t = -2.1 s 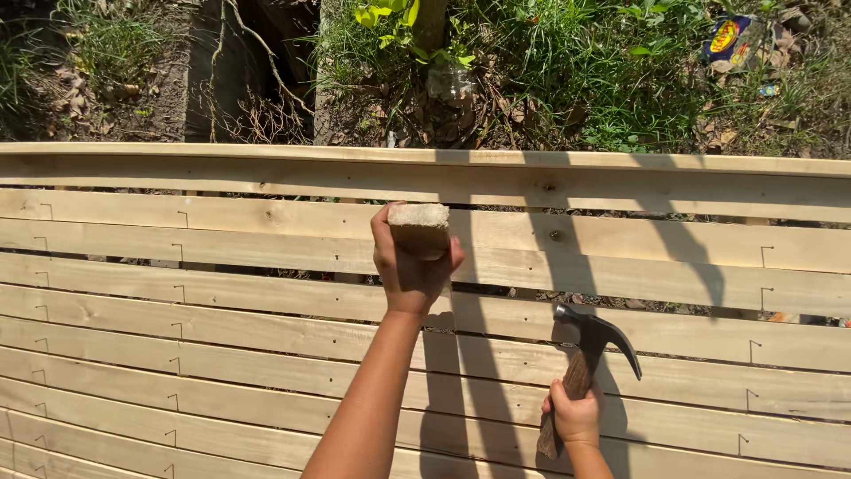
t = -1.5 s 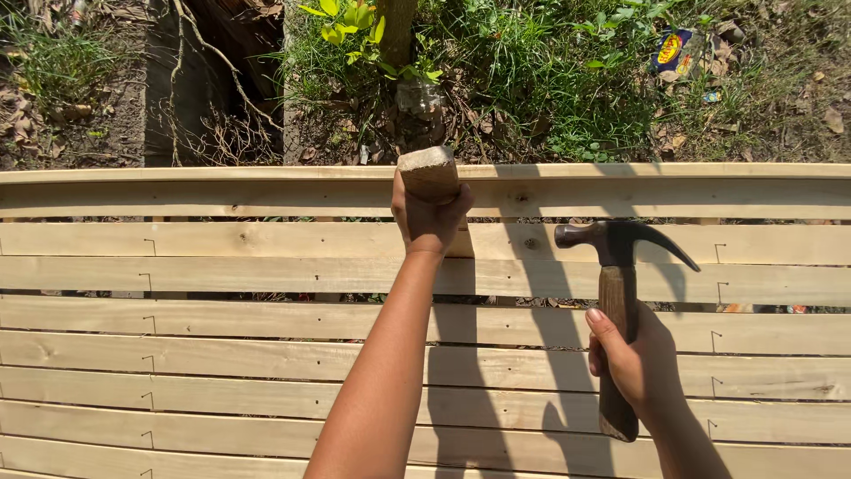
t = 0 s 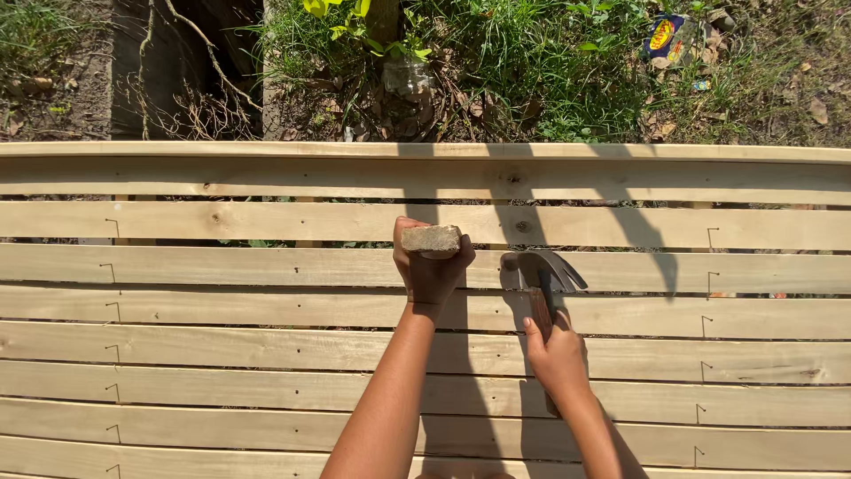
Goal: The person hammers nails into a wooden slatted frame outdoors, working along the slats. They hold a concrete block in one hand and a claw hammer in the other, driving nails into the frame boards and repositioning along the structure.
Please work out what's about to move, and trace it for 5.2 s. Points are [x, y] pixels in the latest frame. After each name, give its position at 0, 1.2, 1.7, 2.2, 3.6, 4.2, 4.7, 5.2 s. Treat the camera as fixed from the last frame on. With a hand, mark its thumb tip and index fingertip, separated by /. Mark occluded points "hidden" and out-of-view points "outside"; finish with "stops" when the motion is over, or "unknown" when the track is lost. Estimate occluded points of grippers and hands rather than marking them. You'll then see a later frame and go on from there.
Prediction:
claw hammer with wooden handle: [541, 313] [571, 290] [527, 292] [579, 335] [577, 356] [572, 335] [575, 344] [572, 349]
rough wooden block: [431, 247] [427, 251] [435, 258] [412, 222] [383, 337] stops
left hand: [470, 236]/[430, 230] [466, 234]/[424, 227] [470, 238]/[431, 231] [451, 218]/[403, 194] [482, 325]/[473, 297] [479, 305]/[468, 279] [484, 315]/[473, 287] [481, 317]/[470, 289]
right hand: [531, 316]/[543, 317] [539, 309]/[555, 293] [526, 300]/[541, 294] [552, 343]/[559, 349] [551, 362]/[559, 364] [547, 342]/[554, 348] [548, 350]/[557, 358] [547, 351]/[557, 359]

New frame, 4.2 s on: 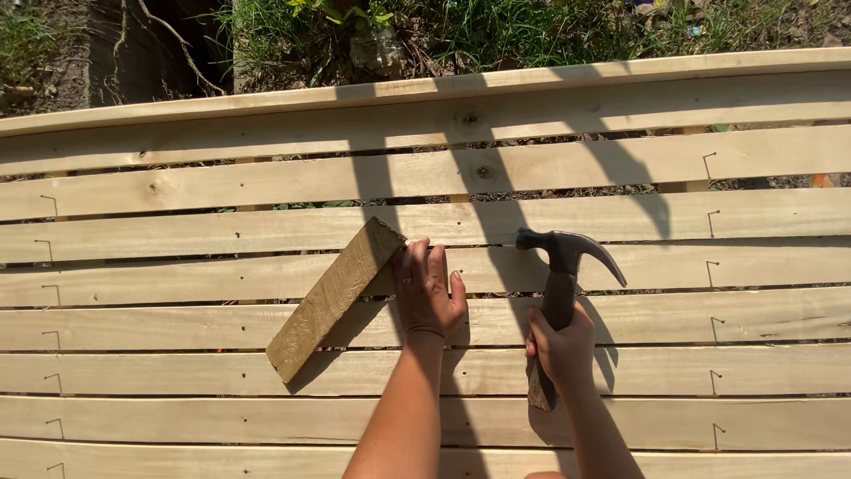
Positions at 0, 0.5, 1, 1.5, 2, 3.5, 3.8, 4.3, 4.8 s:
claw hammer with wooden handle: [558, 301] [565, 313] [562, 318] [555, 319] [553, 311] [624, 339] [787, 399] [768, 416] [744, 425]
rough wooden block: [335, 301] [335, 301] [335, 301] [335, 301] [335, 301] [463, 295] [644, 291] [634, 305] [634, 305]
long pale wooden slat: [326, 229] [326, 229] [326, 229] [326, 229] [326, 229] [326, 229] [326, 229] [326, 229] [563, 249]
left hand: [453, 276]/[439, 246] [460, 287]/[446, 256] [457, 289]/[443, 259] [450, 289]/[439, 261] [449, 282]/[437, 254] [455, 310]/[439, 262] [612, 271]/[653, 240] [838, 263]/[836, 193] [846, 273]/[806, 187]
right hand: [531, 311]/[539, 317] [535, 322]/[546, 331] [534, 323]/[545, 331] [527, 322]/[538, 329] [526, 313]/[538, 321] [604, 357]/[609, 346] [760, 399]/[762, 404] [738, 414]/[742, 424] [713, 427]/[720, 443]

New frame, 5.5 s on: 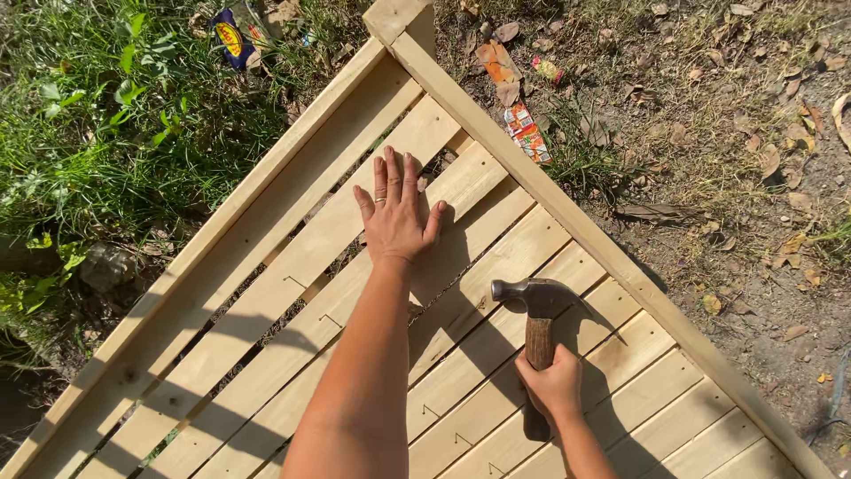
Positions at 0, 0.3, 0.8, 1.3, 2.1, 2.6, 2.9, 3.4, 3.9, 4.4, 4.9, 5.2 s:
claw hammer with wooden handle: [539, 342] [547, 351] [546, 285] [528, 238] [527, 234] [684, 267] [615, 323] [615, 275] [662, 299] [598, 335] [624, 262] [549, 205]
rough wooden block: [347, 362] [347, 362] [347, 362] [347, 362] [324, 268] [429, 313] [462, 287] [477, 305] [490, 293] [476, 272] [406, 218] [369, 240]
long pale wooden slat: [319, 326] [323, 333] [337, 332] [139, 466] stops
left hand: [443, 200]/[404, 152] [448, 209]/[411, 162] [444, 200]/[420, 155] [427, 163]/[402, 123] [368, 214]/[308, 216] [456, 237]/[415, 254] [474, 220]/[438, 242] [468, 257]/[469, 265] [478, 254]/[477, 259] [453, 230]/[454, 233] [436, 172]/[399, 181] [413, 190]/[390, 190]
right hand: [519, 354]/[534, 362] [529, 361]/[542, 368] [535, 313]/[545, 310] [516, 258]/[527, 261] [513, 251]/[519, 247] [636, 300]/[636, 280] [586, 352]/[592, 327] [615, 279]/[617, 259] [609, 310]/[617, 301] [571, 340]/[581, 338] [590, 282]/[591, 283] [533, 209]/[540, 212]

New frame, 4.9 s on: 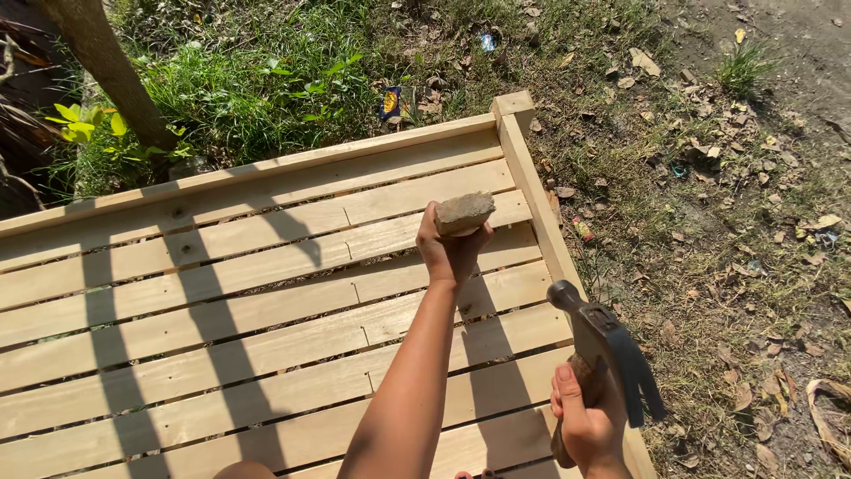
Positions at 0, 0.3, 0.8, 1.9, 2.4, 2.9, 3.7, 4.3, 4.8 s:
claw hammer with wooden handle: [592, 362] [550, 304] [531, 284] [535, 294] [591, 135] [557, 121] [547, 240] [521, 238] [400, 210]
rough wooden block: [463, 217] [429, 222] [441, 217] [444, 190] [443, 191] [462, 190] [453, 184] [412, 203] [250, 215]
left hand: [488, 220]/[461, 215] [468, 223]/[450, 219] [472, 220]/[452, 213] [474, 203]/[451, 198] [474, 203]/[452, 196] [484, 202]/[463, 194] [481, 198]/[459, 191] [441, 203]/[425, 201] [286, 201]/[255, 201]
right hand: [558, 365]/[558, 372] [537, 297]/[540, 309] [520, 277]/[526, 281] [525, 287]/[536, 296] [570, 157]/[574, 171] [536, 159]/[547, 156] [535, 237]/[543, 248] [515, 228]/[514, 245] [379, 219]/[391, 216]

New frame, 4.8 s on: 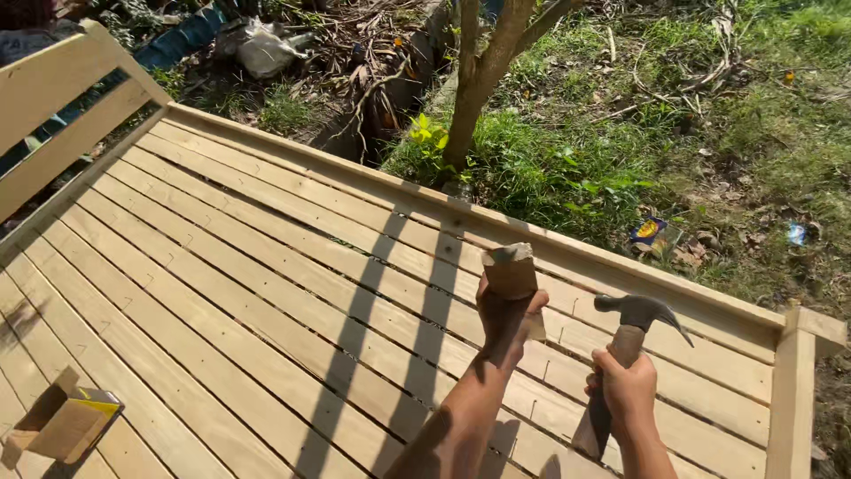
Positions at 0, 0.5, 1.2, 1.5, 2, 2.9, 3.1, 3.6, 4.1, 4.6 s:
claw hammer with wooden handle: [622, 357] [383, 280] [314, 276] [297, 279] [282, 281] [308, 270] [309, 271] [315, 268] stops
rough wooden block: [513, 282] [291, 301] [296, 306] [282, 302] [275, 301] [283, 295] stops
left hand: [545, 290]/[522, 274] [310, 282]/[281, 275] [315, 295]/[296, 299] [293, 288]/[278, 289] [274, 292]/[272, 294] [293, 283]/[279, 289] [282, 280]/[278, 285] [305, 282]/[280, 287] stops
right hand: [597, 349]/[608, 354] [366, 260]/[367, 267] [293, 270]/[304, 280] [275, 278]/[286, 286] [260, 280]/[270, 285] [288, 267]/[296, 271] [289, 266]/[297, 272] [295, 263]/[301, 271] stops

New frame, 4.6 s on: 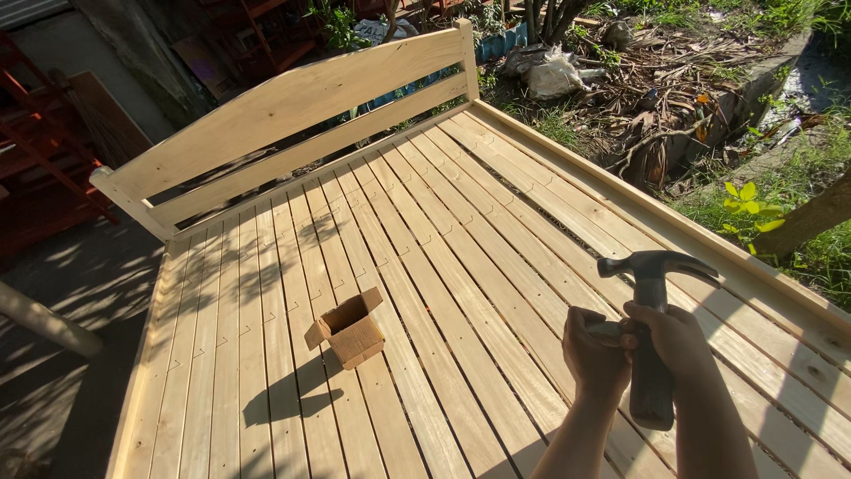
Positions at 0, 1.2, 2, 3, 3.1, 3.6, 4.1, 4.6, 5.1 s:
claw hammer with wooden handle: [650, 325] outside hidden outside outside outside outside outside outside
rough wooden block: [605, 333] [634, 384] outside outside outside outside outside outside outside
left hand: [634, 329]/[601, 325] [671, 411]/[646, 378] outside outside outside outside outside outside outside
right hand: [628, 307]/[627, 321] outside unknown

